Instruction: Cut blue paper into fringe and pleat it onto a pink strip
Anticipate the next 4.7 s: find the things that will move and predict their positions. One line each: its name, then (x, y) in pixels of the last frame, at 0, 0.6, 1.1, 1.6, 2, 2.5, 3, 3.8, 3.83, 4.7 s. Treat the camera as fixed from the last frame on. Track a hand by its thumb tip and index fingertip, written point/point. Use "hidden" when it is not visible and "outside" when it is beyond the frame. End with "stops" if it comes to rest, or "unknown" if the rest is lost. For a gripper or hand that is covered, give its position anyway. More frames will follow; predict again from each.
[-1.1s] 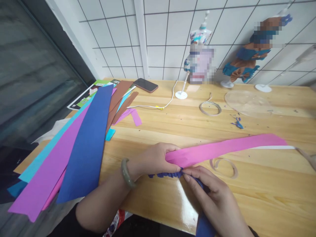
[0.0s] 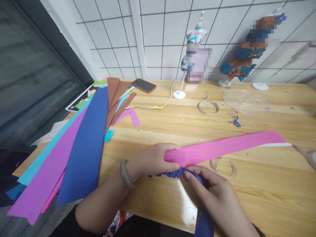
pleated blue paper strip: (185, 171) (189, 170) (191, 173) (193, 175) (185, 174) (184, 174) (183, 176) stops
left hand: (180, 168)/(186, 159) (180, 166)/(185, 154) (180, 168)/(187, 157) (181, 169)/(187, 158) (181, 171)/(187, 157) (179, 172)/(186, 158) (183, 174)/(187, 155) (180, 172)/(181, 171) (180, 171)/(180, 172) (186, 167)/(175, 175)
right hand: (186, 175)/(182, 172) (197, 178)/(186, 176) (181, 175)/(181, 185) (197, 176)/(191, 183) (190, 177)/(188, 175) (192, 177)/(189, 175) (188, 176)/(186, 176) (189, 174)/(187, 174) stops

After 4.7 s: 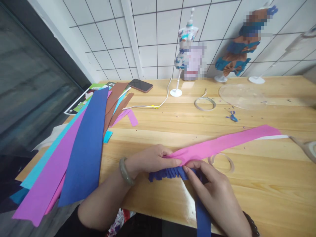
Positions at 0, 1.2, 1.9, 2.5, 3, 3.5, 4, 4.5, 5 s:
pleated blue paper strip: (182, 173) (180, 168) (178, 170) (179, 168) (176, 171) (174, 170) (179, 171) stops
left hand: (183, 163)/(173, 172) (178, 164)/(171, 161) (178, 168)/(172, 164) (179, 170)/(174, 166) (177, 169)/(171, 165) (176, 170)/(173, 165) (177, 170)/(173, 166) (178, 167)/(173, 166) (179, 168)/(175, 166)
right hand: (188, 170)/(185, 169) (186, 163)/(184, 160) (188, 171)/(186, 161) (187, 171)/(184, 169) (186, 177)/(182, 174) (185, 181)/(178, 174) (191, 180)/(183, 174) (192, 174)/(187, 169) (193, 171)/(188, 167)

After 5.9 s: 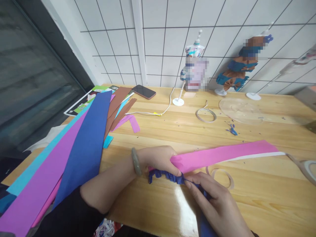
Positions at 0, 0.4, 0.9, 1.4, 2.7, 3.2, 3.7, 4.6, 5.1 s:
right hand: (189, 186)/(182, 180) (187, 181)/(184, 181) (189, 183)/(187, 175) (189, 182)/(186, 177) (186, 177)/(183, 174) (186, 178)/(183, 176) (185, 179)/(183, 176) (189, 180)/(185, 175) (193, 181)/(188, 178)

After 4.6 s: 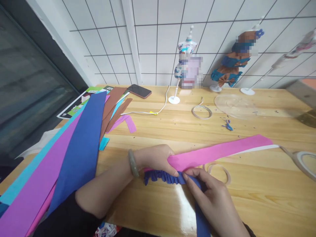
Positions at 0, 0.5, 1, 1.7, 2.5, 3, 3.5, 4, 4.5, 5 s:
left hand: (177, 176)/(171, 173) (179, 177)/(176, 177) (180, 176)/(175, 176) (180, 176)/(174, 177) (181, 177)/(174, 176) (181, 176)/(172, 174) (180, 178)/(176, 177) (182, 179)/(176, 177) (180, 177)/(174, 175) (180, 177)/(174, 175)
right hand: (186, 178)/(182, 173) (190, 178)/(185, 176) (192, 183)/(183, 177) (185, 181)/(181, 180) (190, 180)/(185, 177) (188, 182)/(185, 182) (188, 178)/(184, 176) (187, 180)/(185, 181) (188, 183)/(181, 178) (188, 180)/(184, 175)

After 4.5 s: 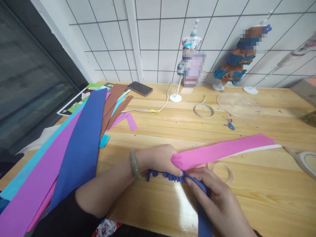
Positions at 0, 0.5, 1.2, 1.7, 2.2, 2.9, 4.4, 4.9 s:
right hand: (189, 181)/(183, 177) (190, 179)/(185, 173) (188, 176)/(187, 175) (188, 175)/(187, 175) (190, 174)/(189, 178) (190, 176)/(188, 179) (194, 183)/(186, 178) (193, 189)/(186, 183)

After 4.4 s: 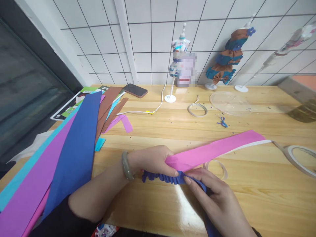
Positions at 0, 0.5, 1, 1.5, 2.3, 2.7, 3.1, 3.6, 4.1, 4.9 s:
left hand: (178, 175)/(170, 175) (177, 175)/(169, 176) (177, 177)/(171, 177) (177, 176)/(170, 177) (176, 177)/(169, 176) (179, 178)/(171, 176) (179, 176)/(171, 175) (179, 177)/(171, 174) (179, 175)/(172, 175) (185, 180)/(185, 171)
right hand: (188, 182)/(181, 177) (187, 187)/(180, 182) (186, 191)/(179, 182) (186, 189)/(178, 181) (183, 177)/(182, 179) (184, 176)/(184, 180) (183, 174)/(185, 187) (183, 174)/(184, 181) (183, 172)/(188, 185) (186, 171)/(189, 185)

